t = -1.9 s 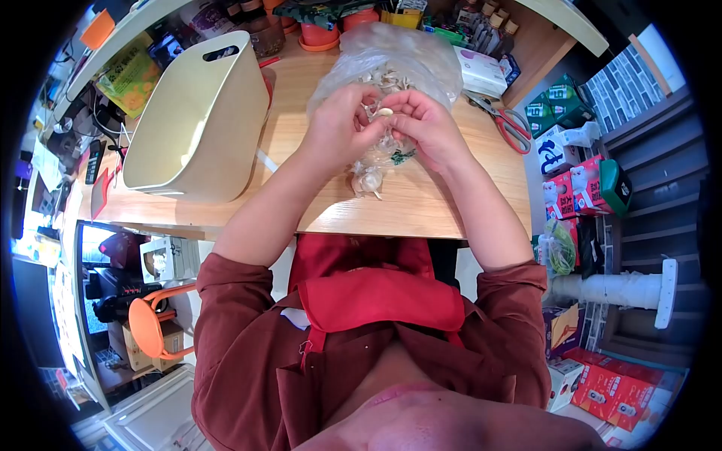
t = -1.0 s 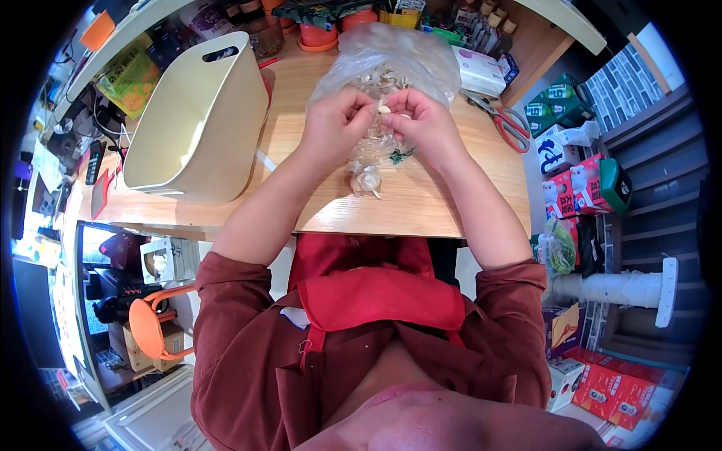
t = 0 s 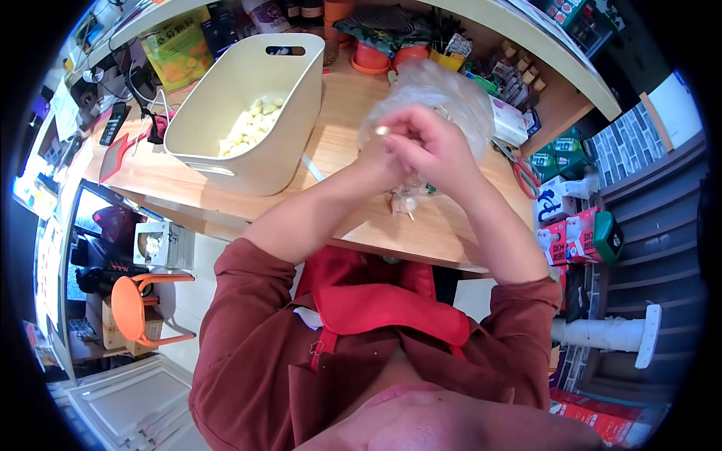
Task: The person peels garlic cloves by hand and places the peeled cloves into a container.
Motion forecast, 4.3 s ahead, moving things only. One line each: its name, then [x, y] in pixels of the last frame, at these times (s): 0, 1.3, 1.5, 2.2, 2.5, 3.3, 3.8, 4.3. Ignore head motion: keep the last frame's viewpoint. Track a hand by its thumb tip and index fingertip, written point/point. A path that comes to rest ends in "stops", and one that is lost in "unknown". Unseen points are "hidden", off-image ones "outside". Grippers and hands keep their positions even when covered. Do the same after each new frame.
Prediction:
plump garlic clove: hidden [445, 149] [440, 148] [441, 148] [440, 151] [437, 155] [439, 151] [470, 132]
left hand: [434, 156]/[438, 145] [434, 154]/[435, 145] [433, 150]/[431, 143] [435, 148]/[434, 147] [433, 149]/[433, 148] [430, 157]/[431, 155] [431, 151]/[431, 151] [420, 143]/[424, 145]
right hand: [386, 140]/[386, 126] [442, 153]/[442, 127] [440, 159]/[436, 136] [443, 158]/[444, 142] [442, 159]/[441, 143] [438, 163]/[438, 148] [438, 160]/[440, 145] [475, 136]/[464, 126]

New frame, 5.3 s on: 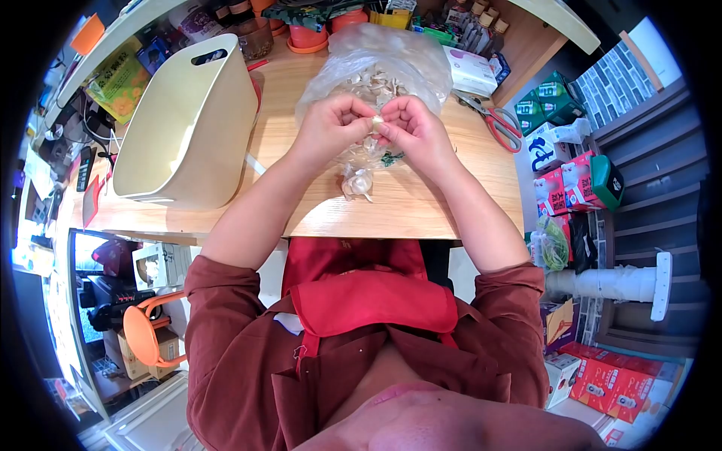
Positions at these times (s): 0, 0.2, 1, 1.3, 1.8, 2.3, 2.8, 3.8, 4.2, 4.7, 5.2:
plump garlic clove: [377, 121] [376, 124] [380, 122] [380, 122] [387, 113] [379, 122] [379, 122] [388, 108] [375, 114] [374, 117] [388, 121]
left hand: [371, 122]/[372, 117] [370, 121]/[371, 117] [372, 124]/[373, 120] [370, 122]/[366, 120] [358, 107]/[366, 98] [368, 120]/[373, 113] [367, 120]/[369, 115] [352, 108]/[351, 101] [363, 109]/[369, 104] [366, 121]/[372, 121] [366, 116]/[372, 116]
right hand: [379, 124]/[384, 112] [379, 124]/[384, 113] [376, 132]/[382, 118] [379, 130]/[381, 120] [389, 116]/[383, 98] [380, 129]/[376, 104] [381, 130]/[377, 105] [394, 116]/[395, 102] [388, 124]/[388, 112] [383, 128]/[383, 119] [402, 117]/[394, 106]

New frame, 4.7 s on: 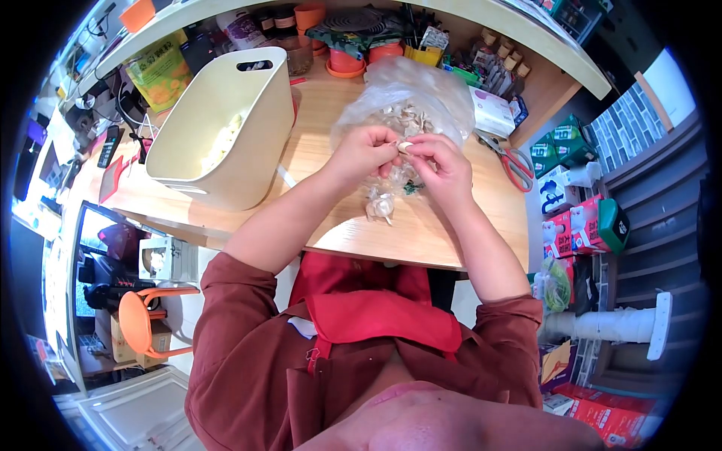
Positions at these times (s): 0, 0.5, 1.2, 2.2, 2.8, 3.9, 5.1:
garlic bulb: [380, 205] [380, 205] [380, 205] [380, 205] [380, 205] [380, 205] [384, 134]
plump garlic clove: [404, 147] [416, 151] [421, 142] [407, 152] [409, 148] [412, 153] [426, 170]
left hand: [396, 149]/[401, 150] [396, 145]/[402, 145] [378, 127]/[388, 122] [404, 154]/[401, 146] [399, 149]/[399, 144] [408, 160]/[412, 143] [402, 145]/[393, 132]
right hand: [411, 158]/[412, 149] [429, 150]/[423, 138] [427, 146]/[424, 130] [409, 160]/[410, 148] [412, 153]/[415, 143] [424, 145]/[419, 142] [422, 144]/[414, 155]

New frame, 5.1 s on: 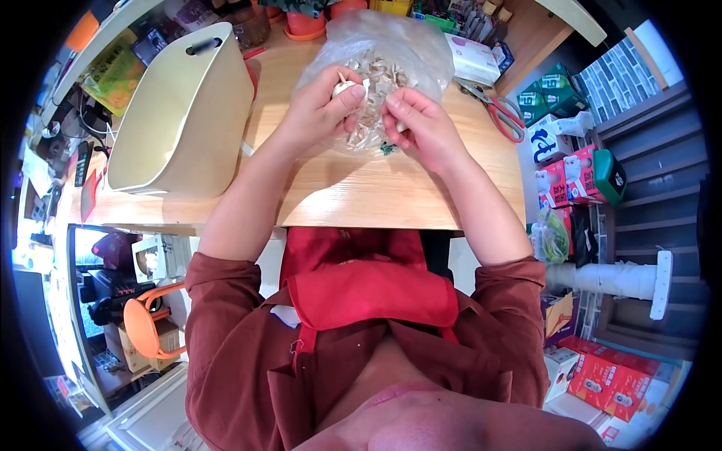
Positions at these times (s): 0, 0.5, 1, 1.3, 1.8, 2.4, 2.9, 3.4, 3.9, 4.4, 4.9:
garlic bulb: [347, 92] [368, 112] [360, 99] [367, 133] [363, 180] stops
slender garlic clove: hidden hidden hidden [396, 95] [391, 95] [374, 101] [376, 99] [374, 107] [367, 99] [374, 102] [379, 108]
left hand: [369, 102]/[359, 88] [388, 136]/[375, 100] [375, 103]/[367, 89] [379, 147]/[374, 125] [378, 138]/[365, 119] [372, 111]/[369, 98] [375, 104]/[371, 100] [372, 99]/[379, 101] [368, 97]/[376, 96] [374, 107]/[382, 92] [373, 107]/[366, 101]
right hand: [393, 99]/[386, 111] [379, 109]/[376, 129] [391, 101]/[378, 122] [406, 89]/[386, 88] [400, 95]/[389, 91] [387, 103]/[384, 101] [384, 107]/[386, 101] [387, 112]/[387, 103] [389, 102]/[387, 92] [377, 116]/[374, 96] [380, 121]/[381, 102]

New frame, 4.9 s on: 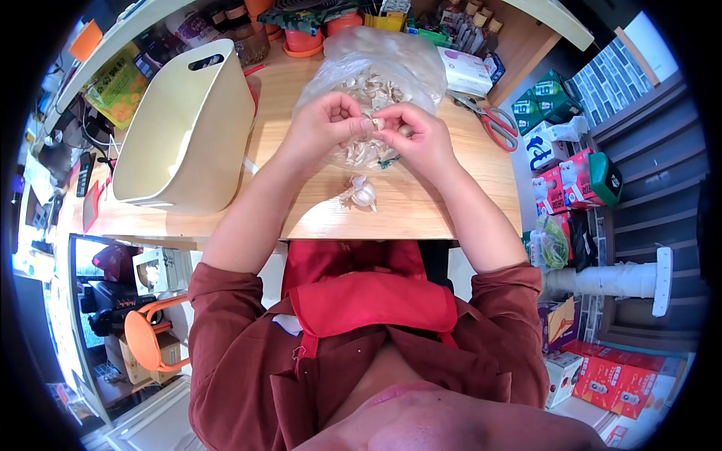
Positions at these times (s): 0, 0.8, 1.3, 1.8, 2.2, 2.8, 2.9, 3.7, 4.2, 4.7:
slender garlic clove: [376, 123] [374, 128] [373, 134] [373, 136] [374, 133] [390, 109] [383, 114] [373, 126] [374, 126] [387, 114]
left hand: [369, 122]/[363, 116] [369, 130]/[370, 127] [367, 137]/[365, 134] [367, 139]/[364, 137] [367, 135]/[365, 132] [356, 119]/[354, 121] [355, 119]/[352, 121] [364, 124]/[368, 121] [366, 126]/[364, 123] [352, 113]/[348, 108]
right hand: [377, 136]/[378, 117] [376, 137]/[374, 120] [376, 143]/[374, 130] [379, 144]/[378, 133] [375, 143]/[379, 130] [395, 110]/[385, 100] [387, 118]/[375, 106] [373, 133]/[378, 120] [372, 134]/[375, 118] [388, 120]/[388, 106]

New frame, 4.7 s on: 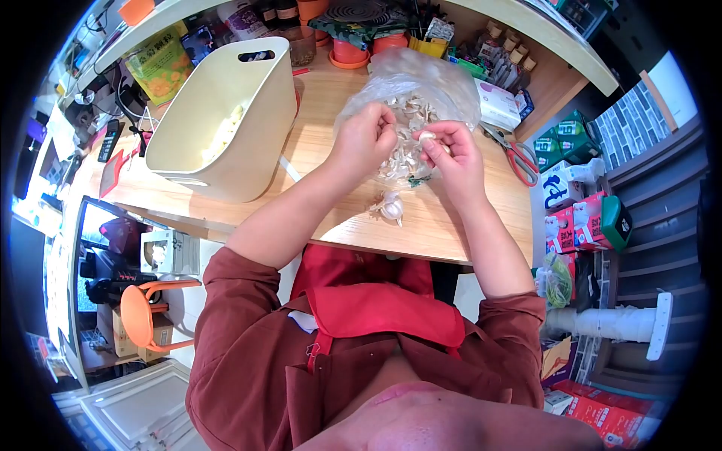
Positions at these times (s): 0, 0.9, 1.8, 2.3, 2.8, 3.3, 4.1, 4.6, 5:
slender garlic clove: [426, 136] [413, 144] [410, 151] [410, 151] [417, 143] [417, 144] [420, 141] [415, 148] [415, 149]
left hand: [393, 130]/[389, 125] [410, 144]/[410, 135] [400, 150]/[404, 139] [395, 149]/[400, 139] [413, 143]/[413, 136] [405, 140]/[403, 139] [414, 145]/[413, 144] [418, 160]/[414, 157] [418, 158]/[409, 153]
right hand: [427, 142]/[429, 129] [410, 152]/[412, 140] [410, 158]/[412, 147] [411, 157]/[412, 148] [416, 149]/[418, 137] [413, 151]/[417, 139] [425, 141]/[423, 136] [424, 146]/[422, 147] [419, 148]/[420, 146]

